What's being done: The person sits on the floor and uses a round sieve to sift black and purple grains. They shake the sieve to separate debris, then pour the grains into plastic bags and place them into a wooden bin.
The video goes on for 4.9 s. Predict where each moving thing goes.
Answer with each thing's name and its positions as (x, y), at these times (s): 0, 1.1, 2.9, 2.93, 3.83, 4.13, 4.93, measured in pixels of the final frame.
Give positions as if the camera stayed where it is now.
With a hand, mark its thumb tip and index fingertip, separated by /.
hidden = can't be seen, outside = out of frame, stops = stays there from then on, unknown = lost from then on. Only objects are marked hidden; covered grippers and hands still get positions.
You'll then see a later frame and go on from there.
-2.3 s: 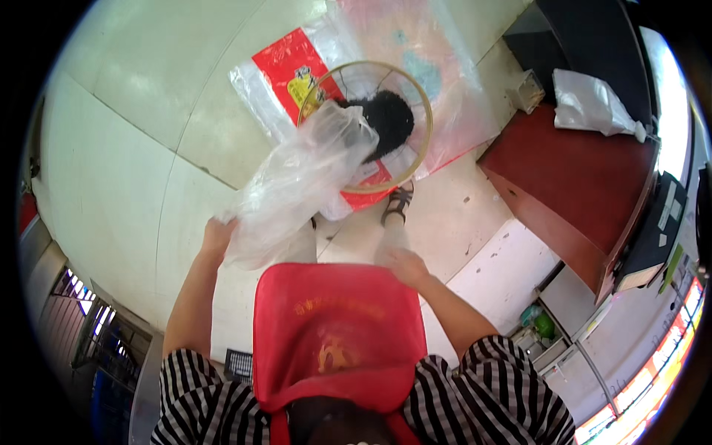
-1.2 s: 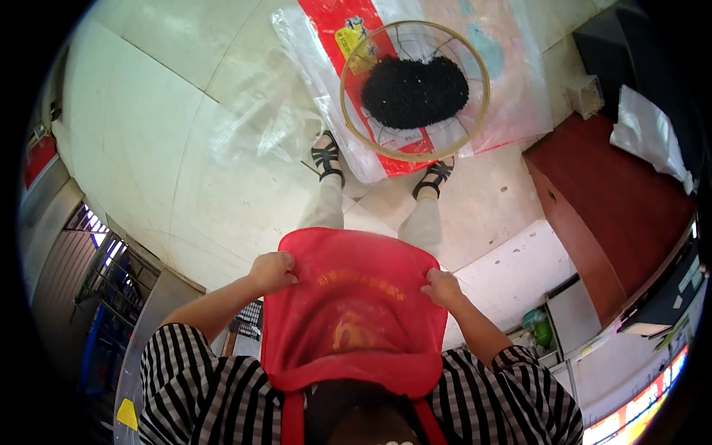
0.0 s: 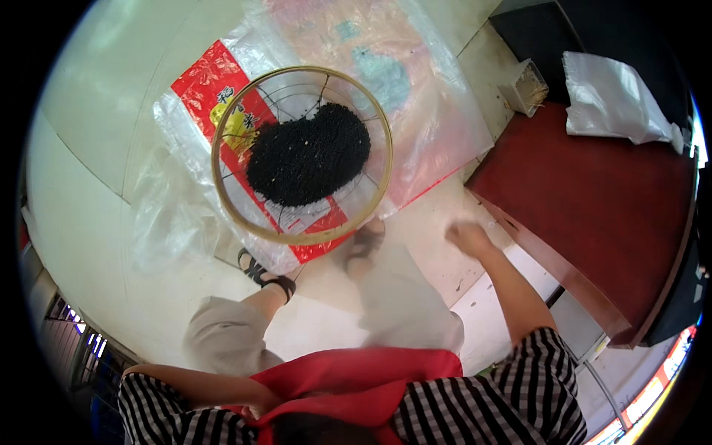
round wooden sieve with black beans: (303, 155) (295, 160) (298, 148) (299, 146) (318, 117) (296, 134) (280, 144)
left hand: (279, 392)/(285, 389) (231, 212)/(220, 207) (236, 204)/(230, 197) (235, 201)/(229, 193) (240, 181)/(229, 168) (233, 196)/(220, 183) (225, 211)/(212, 197)
right hand: (449, 234)/(452, 235) (406, 52)/(411, 50) (375, 166)/(379, 147) (378, 164)/(381, 147) (402, 140)/(403, 123) (386, 149)/(385, 131) (372, 156)/(372, 136)

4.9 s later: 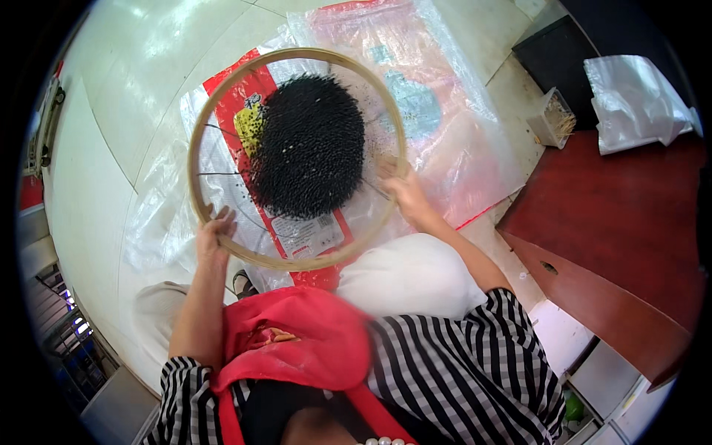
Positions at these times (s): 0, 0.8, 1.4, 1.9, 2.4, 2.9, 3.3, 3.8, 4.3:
round wooden sieve with black beans: (298, 158) (258, 117) (249, 117) (248, 129) (247, 133) (248, 135) (243, 136) (245, 135) (232, 125)
left hand: (225, 215)/(216, 199) (147, 149)/(156, 143) (121, 137)/(136, 133) (115, 147)/(133, 137) (111, 155)/(129, 144) (110, 155)/(127, 145) (111, 155)/(127, 146) (111, 154)/(128, 143) (93, 157)/(111, 134)
right hand: (395, 176)/(397, 157) (380, 19)/(378, 23) outside/(383, 16) (394, 26)/(397, 32) (398, 26)/(395, 33) (400, 27)/(395, 33) (394, 29)/(392, 34) (396, 28)/(394, 33) (435, 12)/(427, 10)

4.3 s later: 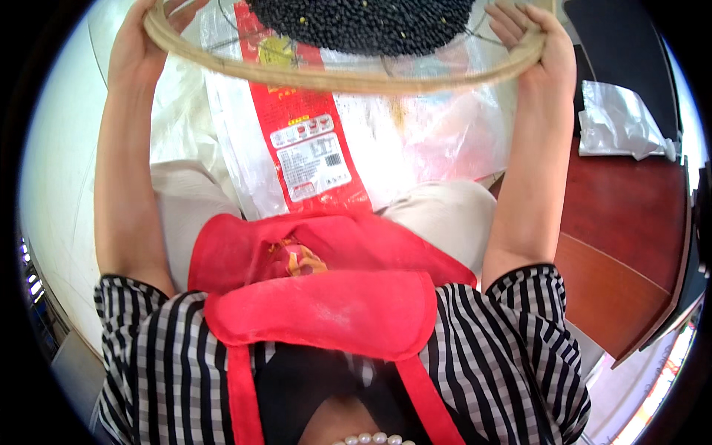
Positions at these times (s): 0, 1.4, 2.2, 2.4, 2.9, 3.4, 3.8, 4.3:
round wooden sieve with black beans: (352, 17) (364, 39) (351, 49) (350, 44) (343, 39) (373, 43) (382, 44) (384, 30)
left hand: outside (241, 60)/(233, 37) (210, 55)/(208, 34) (205, 56)/(204, 32) (201, 49)/(200, 27) (231, 22)/(233, 17) (230, 13)/(235, 20) (232, 3)/(238, 3)
right hand: (528, 17)/(513, 12) (498, 90)/(493, 78) (495, 84)/(487, 77) (497, 78)/(491, 69) (494, 79)/(490, 70) (523, 72)/(513, 65) (528, 79)/(515, 75) (531, 68)/(520, 62)

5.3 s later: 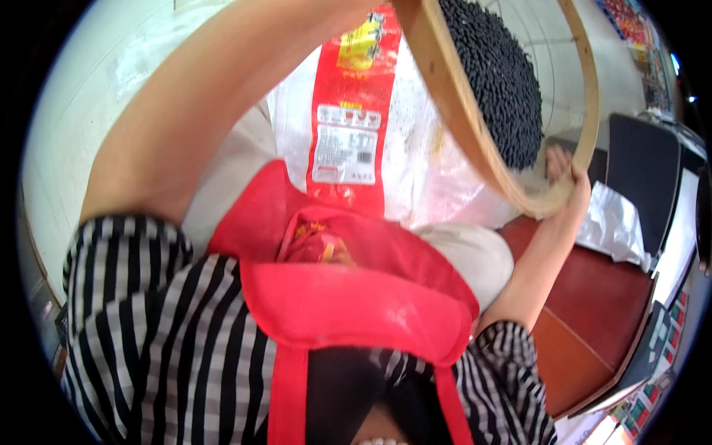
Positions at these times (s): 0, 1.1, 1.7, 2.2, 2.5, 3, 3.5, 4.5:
round wooden sieve with black beans: (501, 80) (519, 53) (489, 54) (488, 84) (498, 90) (499, 101) (472, 95) (486, 78)
left hand: outside outside (367, 33)/(359, 18) (339, 63)/(331, 48) (336, 69)/(327, 59) (341, 80)/(340, 69) (335, 76)/(328, 73) (361, 11)/(344, 1)
right hand: (577, 162)/(569, 152) (581, 160)/(572, 149) (567, 151)/(565, 140) (571, 156)/(567, 149) (584, 163)/(581, 153) (589, 159)/(583, 151) (561, 143)/(553, 140) (555, 154)/(549, 147)

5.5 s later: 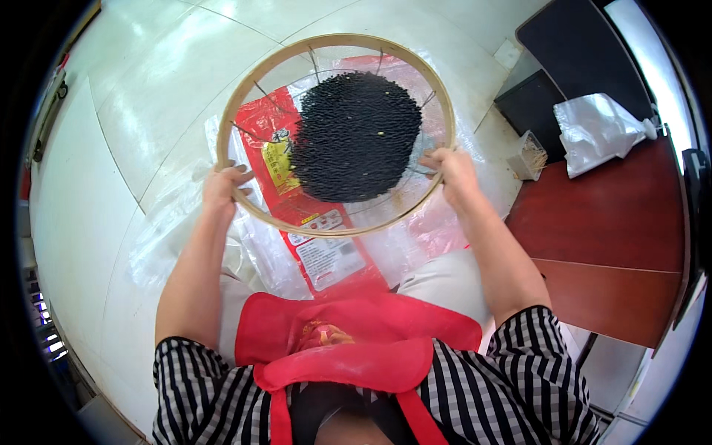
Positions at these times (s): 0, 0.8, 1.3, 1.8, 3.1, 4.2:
round wooden sieve with black beans: (337, 135) (340, 125) (364, 128) (352, 126) (341, 119) (339, 122)
left hand: (250, 173)/(242, 161) (250, 167)/(241, 158) (259, 140)/(254, 133) (258, 118)/(260, 123) (245, 145)/(234, 134) (240, 145)/(236, 133)
right hand: (443, 151)/(441, 148) (453, 148)/(445, 145) (474, 138)/(468, 133) (484, 129)/(477, 124) (460, 142)/(456, 137) (459, 147)/(456, 143)

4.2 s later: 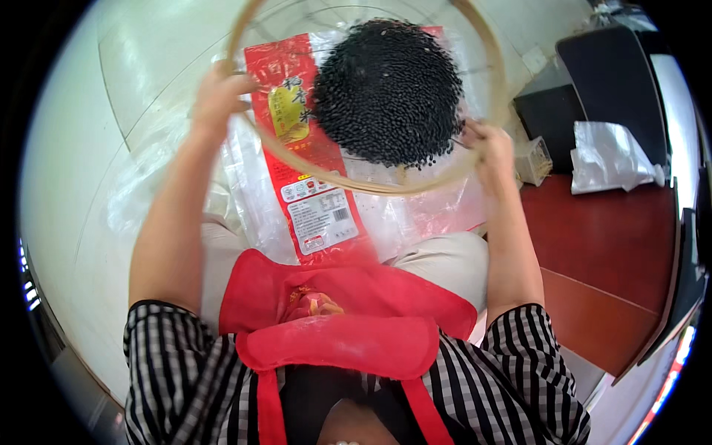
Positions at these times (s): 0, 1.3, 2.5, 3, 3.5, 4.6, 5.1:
round wooden sieve with black beans: (365, 78) (433, 105) (443, 104) (439, 101) (444, 94) (394, 95) (332, 127)
left hand: (249, 82)/(246, 70) (328, 75)/(321, 75) (287, 18)/(295, 27) (272, 36)/(286, 33) (275, 22)/(290, 29) (277, 82)/(280, 80) (260, 149)/(254, 158)
right hand: (480, 134)/(476, 129) (533, 141)/(526, 135) (545, 132)/(534, 124) (544, 131)/(533, 122) (550, 131)/(536, 124) (538, 117)/(532, 106) (438, 132)/(437, 124)

